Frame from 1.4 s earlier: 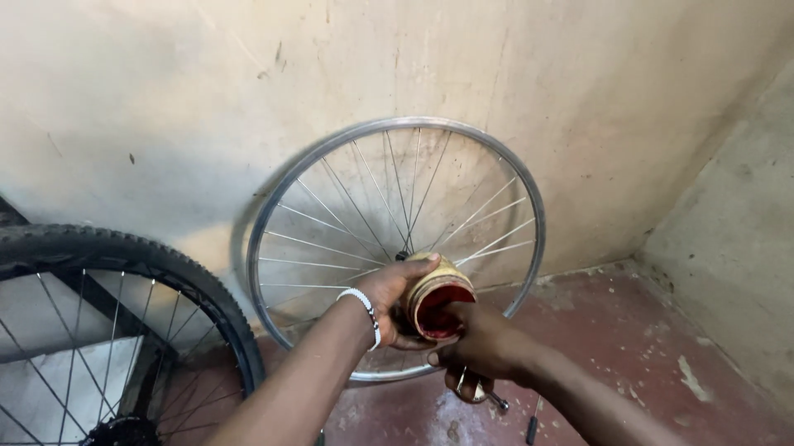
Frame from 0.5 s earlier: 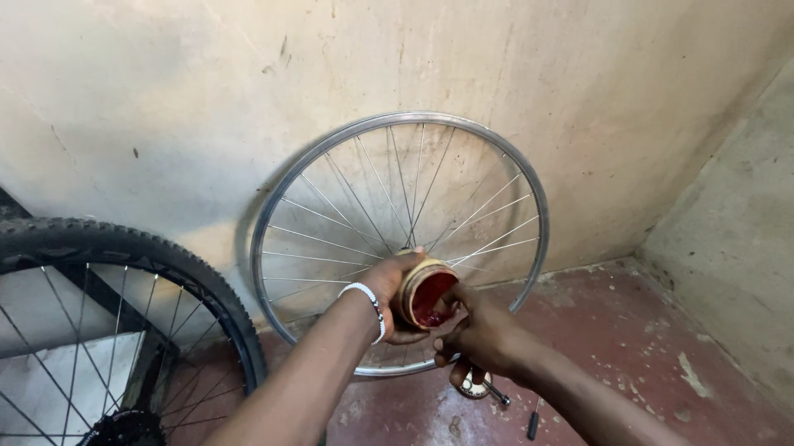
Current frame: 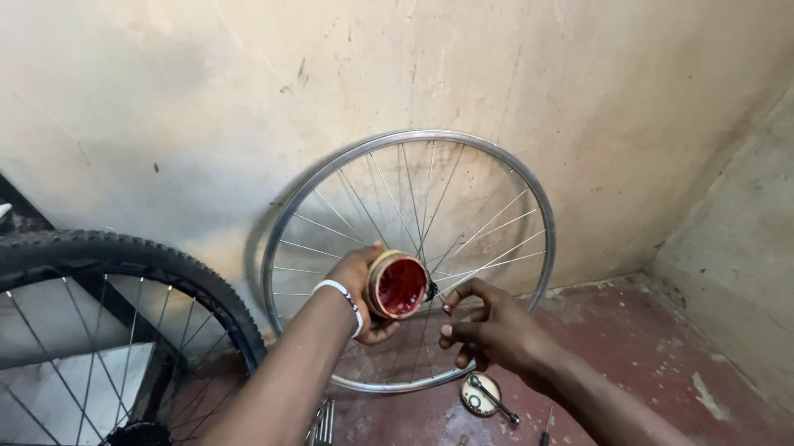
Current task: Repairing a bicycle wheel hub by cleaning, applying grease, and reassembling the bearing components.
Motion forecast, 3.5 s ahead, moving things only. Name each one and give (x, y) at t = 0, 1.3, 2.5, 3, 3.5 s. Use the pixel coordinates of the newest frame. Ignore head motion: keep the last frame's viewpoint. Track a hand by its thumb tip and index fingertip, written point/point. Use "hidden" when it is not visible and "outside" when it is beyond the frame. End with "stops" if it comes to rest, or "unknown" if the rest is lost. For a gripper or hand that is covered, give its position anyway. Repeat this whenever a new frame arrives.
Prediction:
jar of red grease: (396, 285) (416, 291) (372, 246) (377, 298) (381, 265)
left hand: (376, 242)/(397, 273) (398, 244)/(418, 284) (344, 211)/(378, 235) (351, 230)/(382, 248) (350, 233)/(377, 253)
right hand: (446, 330)/(446, 309) (438, 343)/(427, 318) (430, 329)/(427, 302) (431, 320)/(428, 302) (426, 321)/(424, 300)

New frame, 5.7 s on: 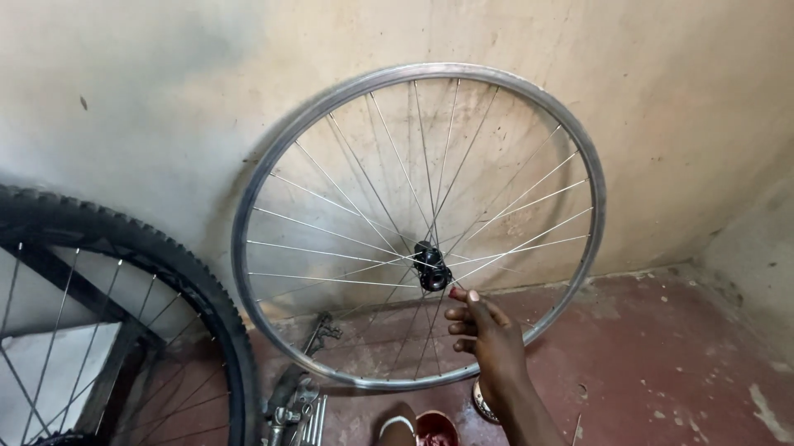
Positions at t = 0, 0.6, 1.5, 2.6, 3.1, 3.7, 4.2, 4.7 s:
jar of red grease: (434, 432) outside stops
silver tireless bicycle wheel: (428, 254) (436, 263) (454, 281) (508, 281) (477, 280) (469, 259) (463, 256) (465, 251)
left hand: (366, 394)/(379, 426) (439, 256)/(423, 300) (472, 193)/(467, 210) (466, 327)/(437, 311) (502, 352)/(467, 372) (487, 360)/(466, 346) (489, 342)/(455, 341) (485, 336)/(456, 336)
right hand: (473, 296)/(452, 295) (493, 303)/(473, 301) (600, 321)/(581, 233) (514, 327)/(609, 184) (514, 327)/(559, 211) (534, 332)/(508, 263) (544, 335)/(498, 269) (524, 320)/(479, 273)

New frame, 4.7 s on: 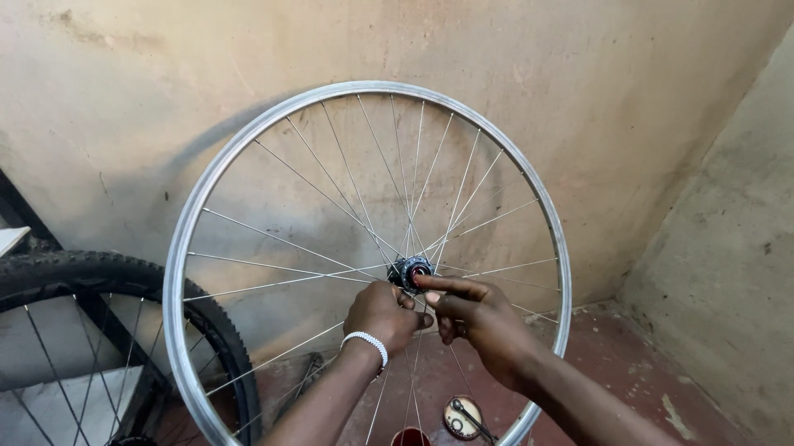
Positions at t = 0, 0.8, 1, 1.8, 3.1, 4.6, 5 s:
left hand: (423, 324)/(407, 323) (409, 338)/(402, 330) (382, 309)/(392, 313) (382, 270)/(402, 324) (375, 261)/(391, 286) stops
right hand: (433, 300)/(414, 282) (460, 295)/(465, 224) (449, 299)/(460, 226) (426, 300)/(484, 224) (450, 303)/(421, 274) (416, 320)/(424, 286) (414, 308)/(418, 296)

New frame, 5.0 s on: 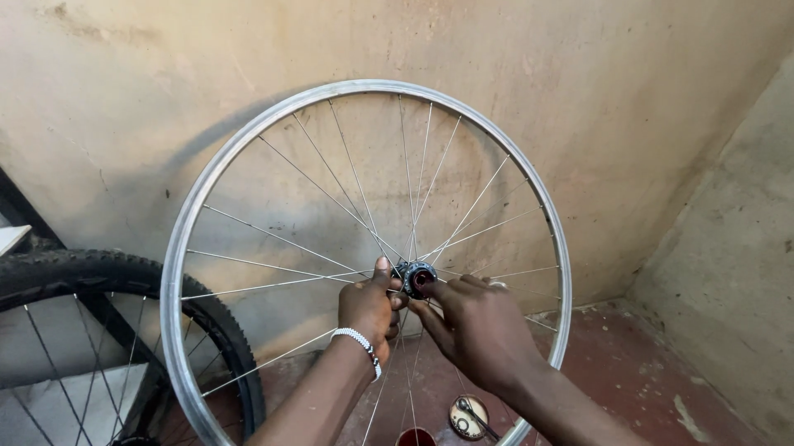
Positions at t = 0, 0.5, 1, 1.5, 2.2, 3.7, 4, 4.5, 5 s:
right hand: (419, 305)/(423, 292) (458, 266)/(431, 284) (489, 252)/(456, 261) (452, 309)/(432, 269) (455, 293)/(438, 268) (442, 312)/(425, 287) (438, 313)/(425, 288) (443, 313)/(426, 279) (431, 319)/(418, 301)

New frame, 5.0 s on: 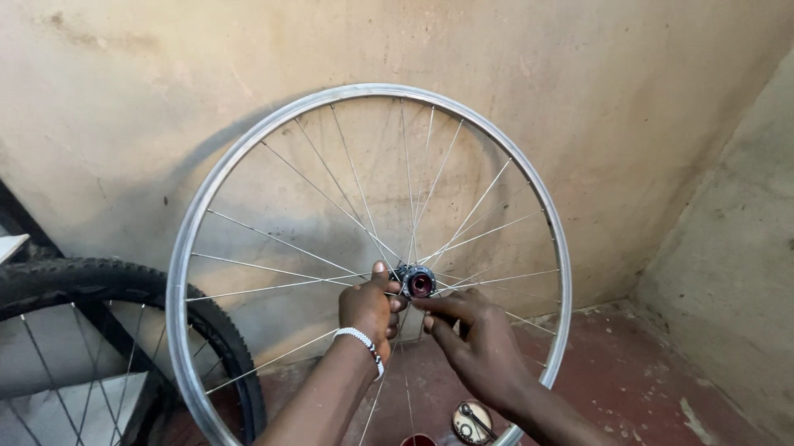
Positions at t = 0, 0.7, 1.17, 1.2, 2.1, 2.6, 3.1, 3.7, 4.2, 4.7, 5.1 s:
silver tireless bicycle wheel: (416, 281) (408, 286) (407, 290) (407, 289) (408, 294) (408, 298) (406, 302) (404, 304) (416, 293) (421, 274) (400, 277)
left hand: (377, 263)/(393, 287) (381, 264)/(397, 287) (382, 264)/(396, 287) (381, 264)/(397, 287) (375, 268)/(397, 290) (380, 262)/(397, 291) (381, 239)/(397, 288) (387, 237)/(398, 284) (390, 228)/(403, 278) (418, 240)/(413, 273) (406, 271)/(399, 297)
right hand: (430, 326)/(417, 308) (431, 320)/(410, 305) (441, 317)/(429, 287) (441, 317)/(429, 286) (460, 301)/(466, 294) (454, 313)/(458, 308) (454, 311)/(451, 302) (455, 294)/(451, 310) (451, 280)/(454, 303) (470, 251)/(449, 279) (447, 276)/(429, 299)

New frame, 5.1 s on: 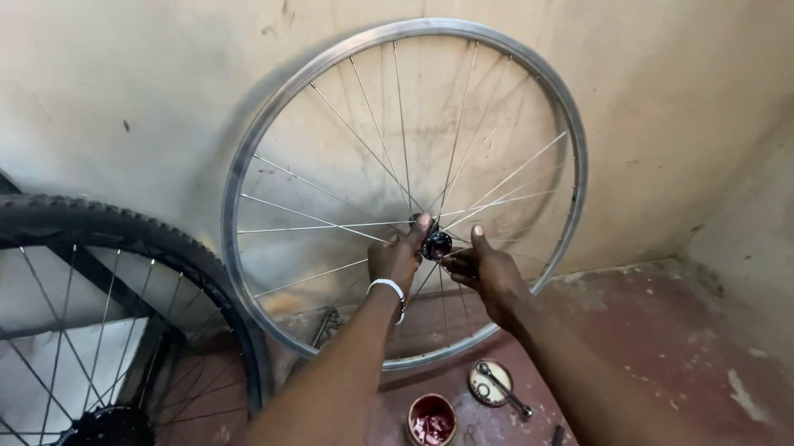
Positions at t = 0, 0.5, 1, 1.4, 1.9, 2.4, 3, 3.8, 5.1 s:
jar of red grease: (432, 421) (432, 421) (432, 421) (442, 437) (437, 335) (450, 265) (436, 261) (441, 326) hidden
silver tireless bicycle wheel: (432, 239) (417, 249) (417, 242) stops
metal hub axle: (505, 390) (505, 390) (505, 390) (505, 390) (505, 390) (505, 390) (505, 390) (505, 390) (524, 378)
left hand: (427, 219)/(418, 250) (430, 248)/(419, 276) (374, 282)/(384, 305) (404, 399)/(420, 416) (419, 287)/(441, 305) (417, 218)/(442, 237) (409, 219)/(444, 246) (433, 279)/(447, 309) unknown
right hand: (479, 227)/(454, 254) (468, 255)/(450, 281) (478, 315)/(477, 341) (450, 400)/(459, 422) (496, 326)/(510, 339) (446, 320)/(418, 297) (450, 300)/(429, 285) (498, 305)/(494, 292) (528, 382)/(553, 374)

